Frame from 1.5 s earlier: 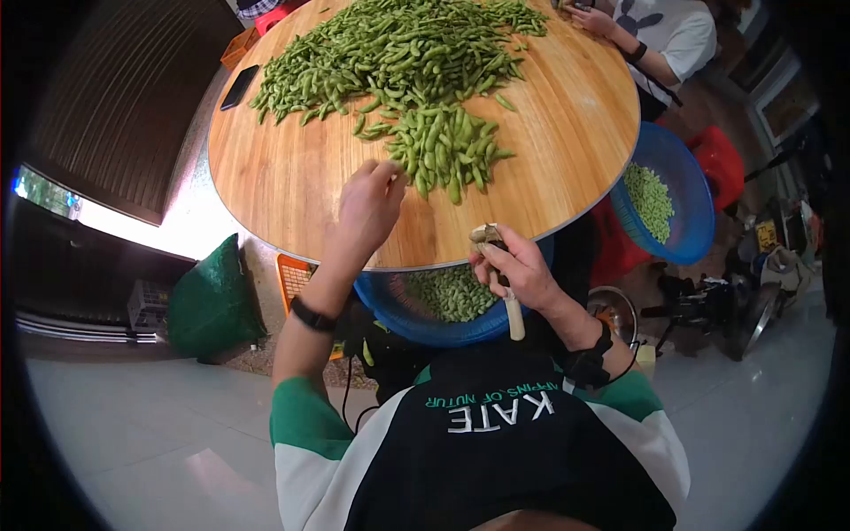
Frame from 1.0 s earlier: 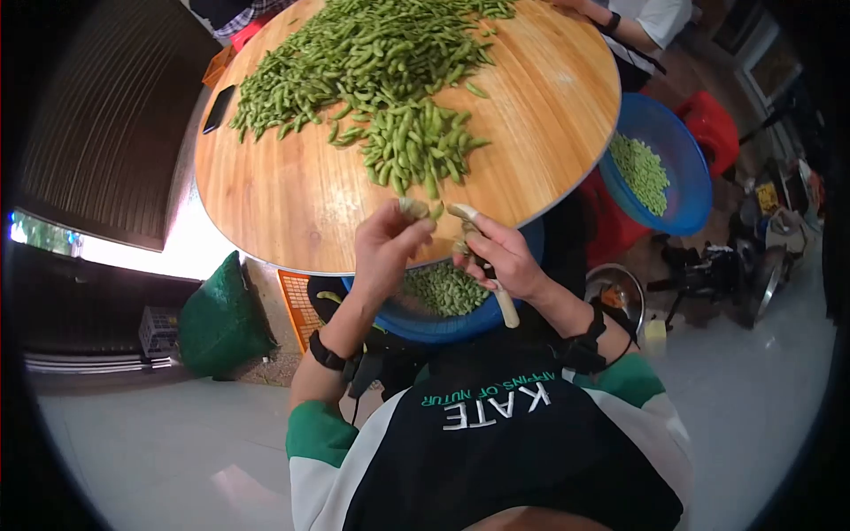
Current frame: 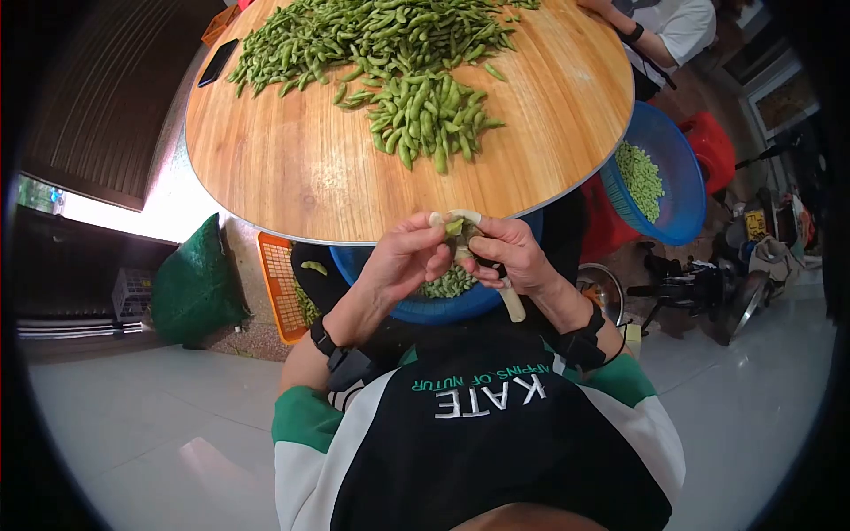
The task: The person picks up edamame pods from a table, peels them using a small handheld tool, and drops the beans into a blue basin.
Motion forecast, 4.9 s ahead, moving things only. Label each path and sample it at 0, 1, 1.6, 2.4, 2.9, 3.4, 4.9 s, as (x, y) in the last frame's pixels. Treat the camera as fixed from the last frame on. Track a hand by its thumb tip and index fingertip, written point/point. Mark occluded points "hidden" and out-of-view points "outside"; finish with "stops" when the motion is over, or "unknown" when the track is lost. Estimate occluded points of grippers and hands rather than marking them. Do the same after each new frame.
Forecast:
small peeling knife with cream handle: (505, 284) (509, 282) (520, 284) (515, 256) (519, 259) (509, 267) (508, 284)
green edamame pod: hidden hidden hidden hidden (445, 149) (468, 189) (466, 218)
left hand: (440, 234)/(448, 224) (453, 232)/(460, 224) (450, 242)/(464, 232) (414, 185)/(436, 172) (447, 158)/(446, 149) (459, 204)/(456, 202) (458, 229)/(455, 221)
right hand: (476, 243)/(450, 224) (474, 260)/(458, 225) (484, 250)/(471, 220) (491, 207)/(479, 196) (501, 209)/(484, 188) (488, 210)/(460, 193) (488, 227)/(463, 221)

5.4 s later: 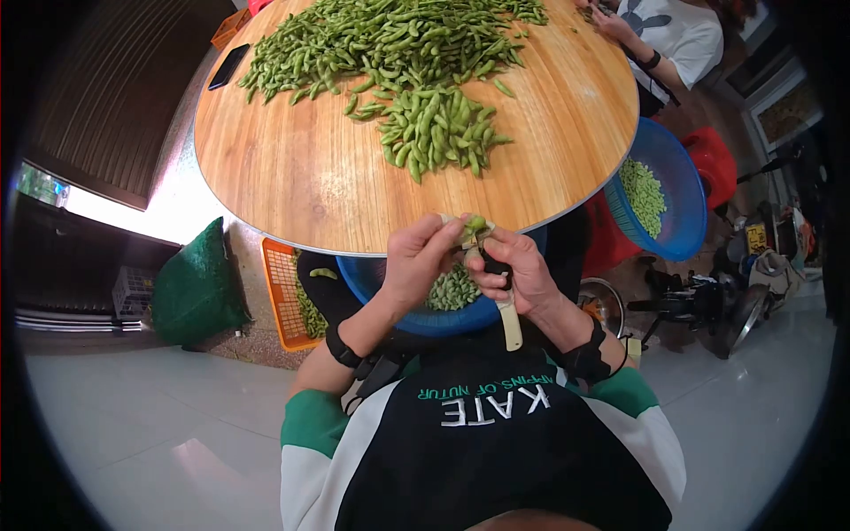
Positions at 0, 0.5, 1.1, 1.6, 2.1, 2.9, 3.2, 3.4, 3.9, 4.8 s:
small peeling knife with cream handle: (505, 300) (509, 289) (509, 296) (509, 300) (507, 291) (491, 282) (489, 274) (503, 283) (506, 286) (495, 295)
green edamame pod: (474, 227) (456, 243) (466, 239) (464, 243) (466, 253) (422, 275) hidden hidden hidden hidden
green edamame pod: hidden hidden hidden hidden hidden hidden hidden hidden (397, 180) (449, 228)
left hand: (453, 223)/(459, 232) (452, 242)/(461, 240) (460, 246)/(463, 245) (459, 254)/(462, 254) (456, 249)/(465, 252) (421, 283)/(417, 267) (294, 300)/(291, 281) (370, 220)/(369, 206) (392, 191)/(380, 188) (436, 236)/(444, 231)
right hand: (491, 241)/(467, 232) (474, 260)/(460, 234) (484, 257)/(464, 231) (483, 259)/(460, 235) (484, 264)/(462, 242) (465, 280)/(462, 265) (471, 284)/(464, 248) (472, 268)/(464, 237) (480, 251)/(466, 231) (470, 254)/(447, 235)

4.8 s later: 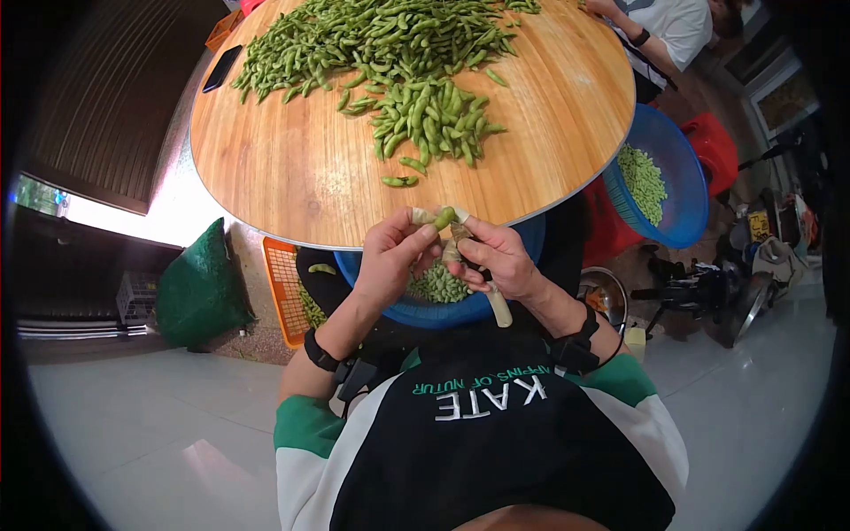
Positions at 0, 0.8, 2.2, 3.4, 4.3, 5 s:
green edamame pod: (442, 219) (458, 223) (463, 240) (466, 273) hidden hidden
left hand: (429, 227)/(437, 222) (444, 241)/(443, 224) (446, 258)/(450, 259) (461, 281)/(451, 280) (386, 193)/(388, 177) (373, 184)/(384, 167)
right hand: (464, 245)/(440, 226) (474, 239)/(451, 219) (477, 263)/(450, 253) (470, 266)/(470, 246) (458, 270)/(457, 258) (465, 260)/(455, 249)

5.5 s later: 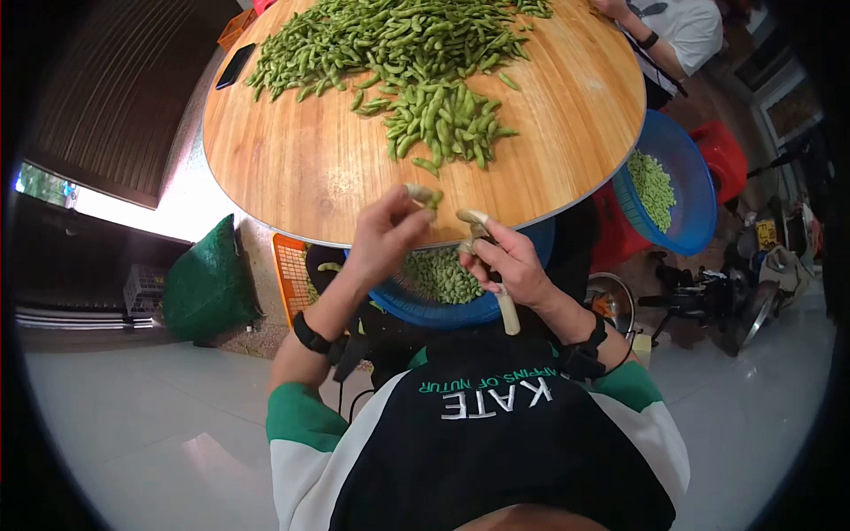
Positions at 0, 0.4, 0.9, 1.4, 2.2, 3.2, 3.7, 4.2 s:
green edamame pod: (433, 200) (459, 220) (455, 229) (464, 233) (466, 237) (466, 243) (465, 235) (465, 244)
left hand: (428, 214)/(429, 203) (446, 229)/(449, 224) (306, 240)/(321, 209) (451, 249)/(457, 244) (445, 242)/(455, 230) (459, 241)/(466, 238) (467, 244)/(466, 227) (463, 248)/(468, 245)
right hand: (478, 246)/(460, 221) (473, 243)/(451, 214) (483, 244)/(457, 213) (484, 254)/(456, 234) (482, 255)/(459, 239) (480, 265)/(466, 233) (493, 254)/(485, 222) (486, 266)/(468, 235)

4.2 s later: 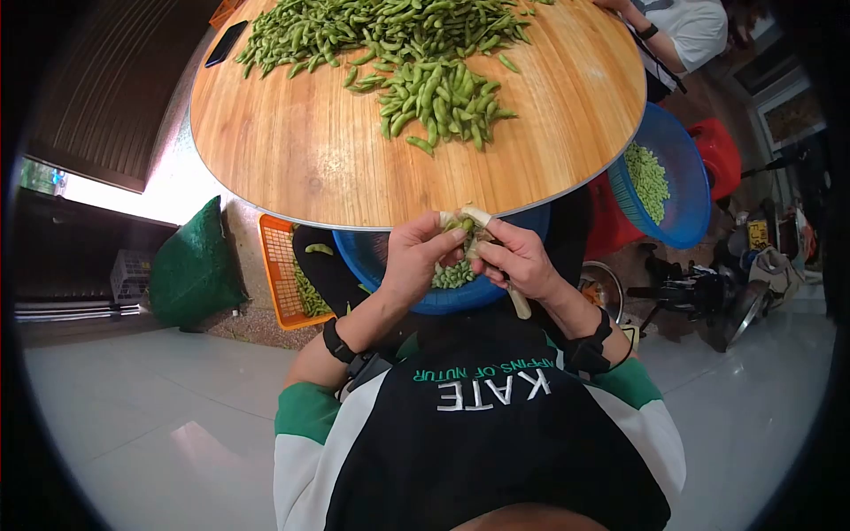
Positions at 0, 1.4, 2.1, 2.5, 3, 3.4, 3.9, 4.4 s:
small peeling knife with cream handle: (510, 280) (498, 249) (512, 258) (509, 266) (501, 280) (499, 281) (505, 289) (501, 278)
green edamame pod: (461, 227) (449, 249) hidden hidden hidden hidden hidden hidden
green edamame pod: (421, 143) (421, 143) (421, 141) (435, 172) (452, 213) (457, 218) (462, 210) (459, 211)
left hand: (459, 231)/(464, 228) (447, 262)/(443, 246) (429, 145)/(414, 136) (427, 184)/(427, 171) (442, 224)/(444, 220) (443, 224)/(446, 216) (447, 228)/(451, 209) (446, 216)/(453, 215)
right hand: (483, 250)/(464, 217) (474, 252)/(470, 244) (490, 223)/(484, 214) (486, 215)/(471, 190) (474, 233)/(451, 208) (472, 236)/(451, 213) (481, 228)/(454, 212) (474, 232)/(457, 206)

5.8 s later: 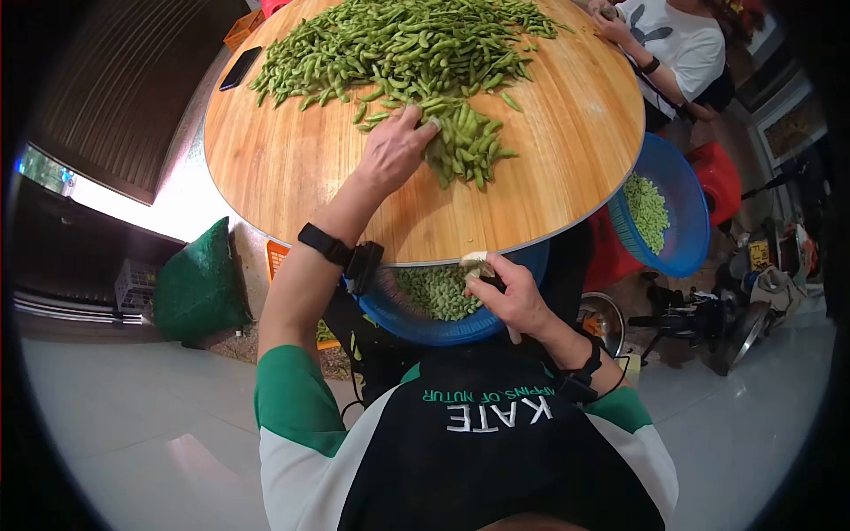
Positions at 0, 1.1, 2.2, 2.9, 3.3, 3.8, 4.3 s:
small peeling knife with cream handle: (505, 303) (496, 308) (495, 315) (499, 324) (503, 308) (499, 287) (480, 293)
green edamame pod: hidden (454, 226) (456, 250) (460, 255) (458, 260) (472, 271) (394, 303)
left hand: (419, 140)/(433, 128) (446, 239)/(443, 227) (442, 259)/(447, 249) (452, 272)/(447, 258) (453, 261)/(462, 261) (462, 281)/(457, 272) (371, 315)/(381, 297)
right hand: (472, 284)/(466, 261) (484, 252)/(461, 234) (475, 270)/(453, 245) (481, 271)/(458, 250) (471, 283)/(463, 248) (473, 273)/(480, 249) (455, 293)/(457, 274)

